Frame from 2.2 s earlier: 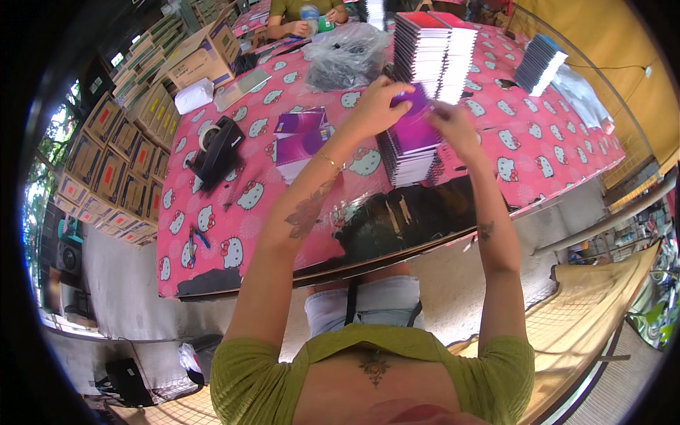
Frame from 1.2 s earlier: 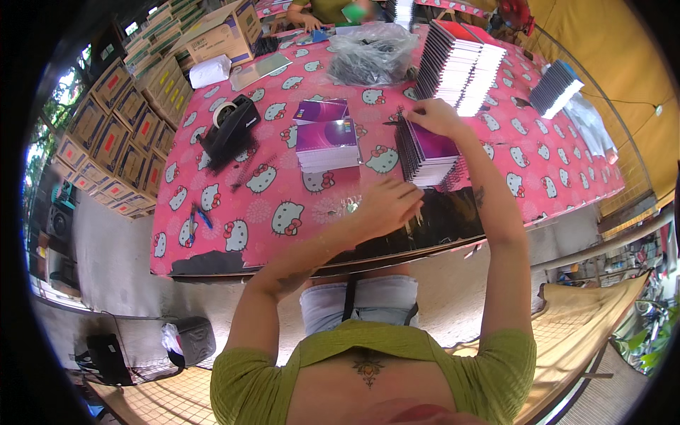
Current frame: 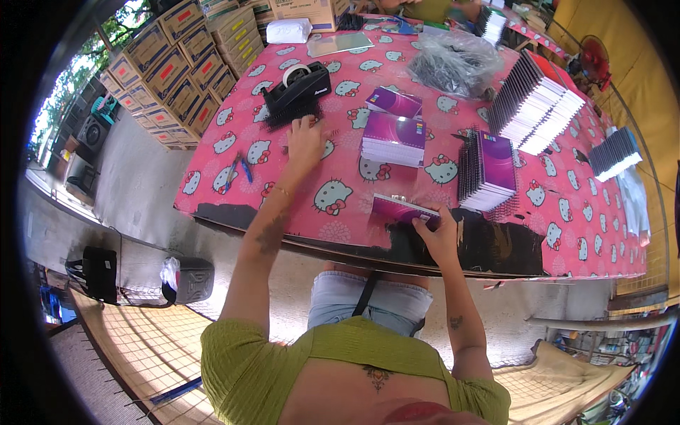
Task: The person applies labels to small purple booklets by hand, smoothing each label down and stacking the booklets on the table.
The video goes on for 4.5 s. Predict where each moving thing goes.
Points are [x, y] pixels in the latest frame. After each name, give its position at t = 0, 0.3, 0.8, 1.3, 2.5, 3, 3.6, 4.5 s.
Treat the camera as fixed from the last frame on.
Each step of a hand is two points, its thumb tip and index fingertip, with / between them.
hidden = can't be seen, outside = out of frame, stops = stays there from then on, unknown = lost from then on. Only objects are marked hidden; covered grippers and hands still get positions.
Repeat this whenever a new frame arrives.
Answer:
black spiral coil: hidden [322, 118] [359, 194] [361, 189] [401, 197] [402, 214] [398, 209] [413, 217]
left hand: [326, 130]/[321, 123] [326, 132]/[326, 118] [363, 194]/[363, 186] [373, 198]/[377, 187] [401, 248]/[401, 206] [411, 245]/[408, 201] [416, 257]/[415, 214] [418, 226]/[421, 216]
right hand: [414, 220]/[423, 206] [409, 218]/[411, 204] [409, 219]/[408, 206] [409, 219]/[408, 207] [412, 219]/[410, 205] [408, 227]/[407, 209] [407, 228]/[404, 208] [433, 225]/[431, 221]

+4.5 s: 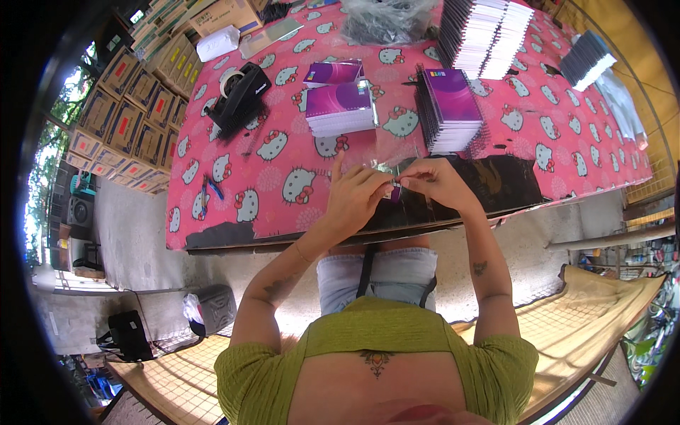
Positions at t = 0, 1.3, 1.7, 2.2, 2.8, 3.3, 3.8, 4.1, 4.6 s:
purple booklet: [377, 189] [451, 94] stops
purple booklet: [339, 99] [339, 99] [332, 101] [381, 179] [377, 175] [376, 176] [373, 182] [372, 183] [386, 177]
black spiral coil: hidden hidden hidden hidden [302, 146] [324, 172] [332, 169] [342, 169] [376, 162]
left hand: [388, 188]/[388, 177] [344, 112]/[348, 96] [330, 120]/[337, 101] [363, 177]/[372, 166] [304, 147]/[306, 135] [328, 174]/[329, 160] [338, 177]/[339, 165] [344, 176]/[342, 155] [374, 204]/[352, 161]
right hand: [404, 182]/[401, 178] [500, 148]/[512, 129] [410, 171]/[410, 155] [397, 179]/[404, 156] [386, 181]/[380, 166] [382, 182]/[376, 169] [383, 185]/[375, 171] [380, 185]/[374, 172] [390, 187]/[384, 171]

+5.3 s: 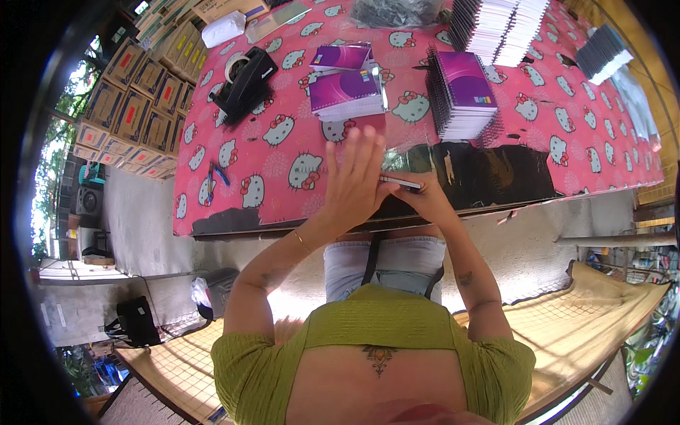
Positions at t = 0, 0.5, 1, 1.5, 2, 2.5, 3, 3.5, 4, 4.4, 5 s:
purple booklet: [391, 183] [383, 181] [387, 180] [392, 184] [474, 92] [463, 79] stops
purple booklet: [345, 89] [345, 89] [345, 89] [345, 89] [345, 89] [345, 89] [357, 115] [380, 167] stops
black spiral coil: hidden hidden hidden hidden hidden hidden hidden hidden hidden [299, 134] [329, 159]
left hand: [397, 201]/[376, 155] [406, 218]/[394, 171] [401, 195]/[398, 166] [397, 184]/[399, 172] [458, 63]/[465, 34] [406, 60]/[402, 42] [352, 126]/[358, 111] [259, 115]/[254, 108] [268, 113]/[259, 103] [302, 138]/[298, 123] [335, 163]/[333, 150]
right hand: [393, 190]/[384, 172] [392, 194]/[384, 176] [392, 191]/[387, 174] [418, 179]/[418, 176] [475, 102]/[475, 76] [476, 84]/[492, 63] [424, 140]/[431, 107] [393, 170]/[400, 157] [394, 175]/[393, 164] [393, 172]/[388, 158] [393, 172]/[388, 160]

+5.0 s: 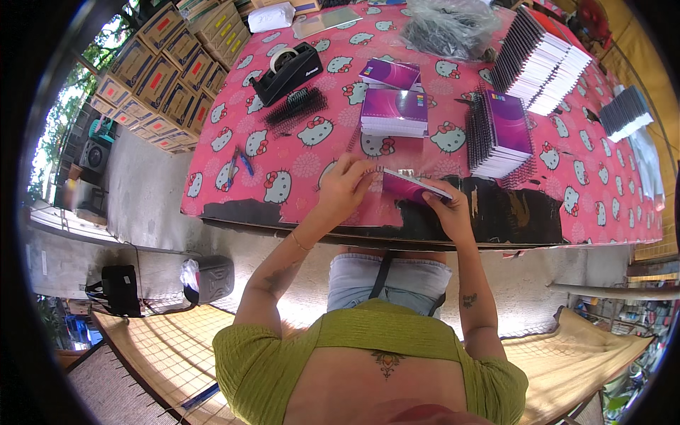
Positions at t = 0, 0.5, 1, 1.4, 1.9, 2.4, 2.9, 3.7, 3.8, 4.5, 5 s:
purple booklet: [415, 188] [417, 193] [423, 190] [429, 193] [426, 200] [425, 200] [427, 200] [412, 192] [411, 194] [427, 194] [432, 198]
black spiral coil: [368, 170] [385, 174] [411, 165] [418, 171] [419, 186] [418, 187] [419, 190] [406, 178] [406, 181] [421, 185] [424, 187]
left hand: [373, 175]/[374, 162] [388, 184]/[389, 170] [412, 209]/[396, 163] [419, 190]/[400, 141] [428, 205]/[414, 152] [416, 190]/[411, 182] [416, 196]/[413, 181] [428, 227]/[422, 181] [428, 228]/[421, 181] [425, 193]/[431, 178] [427, 194]/[428, 184]
right hand: [424, 195]/[422, 182] [425, 198]/[422, 187] [430, 190]/[430, 175] [430, 193]/[430, 177] [423, 193]/[422, 176] [422, 201]/[418, 187] [417, 200]/[415, 188] [418, 200]/[414, 189] [417, 200]/[414, 190] [419, 198]/[422, 181] [450, 198]/[448, 192]

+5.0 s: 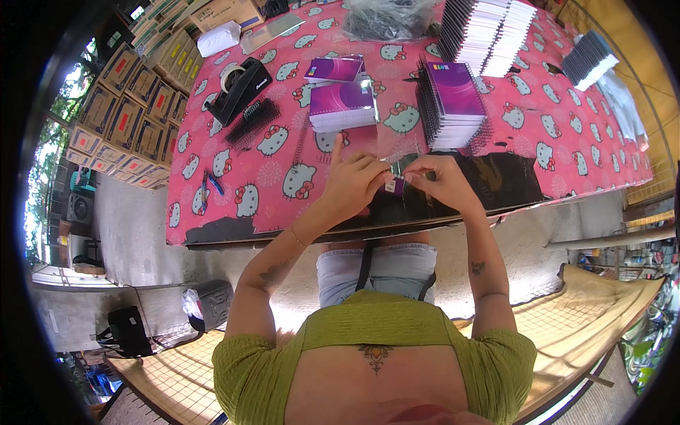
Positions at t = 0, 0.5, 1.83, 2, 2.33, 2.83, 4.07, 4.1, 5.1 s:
purple booklet: [382, 181] [420, 80] hidden hidden hidden hidden hidden hidden hidden
purple booklet: [341, 99] [341, 99] [341, 97] [339, 97] [395, 183] [381, 181] [379, 179] [380, 179] [383, 184]
black spiral coil: [295, 143] [295, 143] [295, 143] [295, 143] [295, 143] [296, 128] [335, 168] [337, 168] [373, 170]
left hand: [387, 178]/[386, 168] [398, 102]/[410, 89] [343, 112]/[345, 102] [340, 109]/[341, 100] [379, 175]/[385, 160] [295, 127]/[290, 113] [349, 176]/[348, 160] [348, 176]/[348, 160] [379, 203]/[361, 159]
right hand: [410, 178]/[407, 172] [472, 131]/[488, 114] [416, 176]/[414, 163] [412, 178]/[411, 164] [400, 183]/[410, 157] [389, 184]/[391, 169] [388, 185]/[382, 173] [388, 184]/[382, 173] [382, 186]/[377, 165]

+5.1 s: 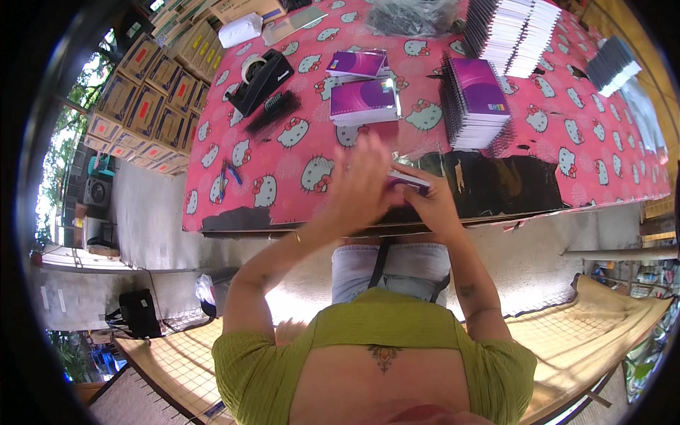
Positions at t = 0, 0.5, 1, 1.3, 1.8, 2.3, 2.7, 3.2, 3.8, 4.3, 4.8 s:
purple booklet: [402, 182] [404, 182] [398, 179] [397, 177] [400, 180] [407, 168] [498, 65] [478, 83] stops
purple booklet: [362, 98] [362, 98] [362, 98] [362, 98] [362, 98] [362, 98] [362, 98] [362, 98] [362, 91] [396, 176] [396, 174]
left hand: [397, 200]/[380, 155] [405, 198]/[396, 157] [415, 213]/[399, 164] [419, 209]/[404, 161] [407, 179]/[409, 169] [402, 170]/[400, 155] [486, 35]/[493, 17] [422, 70]/[423, 58] [355, 112]/[359, 101] [305, 114]/[304, 108] [335, 154]/[334, 144]
right hand: [400, 184]/[396, 162] [402, 189]/[395, 173] [402, 187]/[395, 172] [402, 187]/[395, 171] [423, 181]/[419, 168] [431, 167]/[438, 150] [512, 78]/[505, 59] [467, 109]/[488, 83] [427, 140]/[428, 107] [407, 184]/[411, 171] [409, 179]/[406, 168]

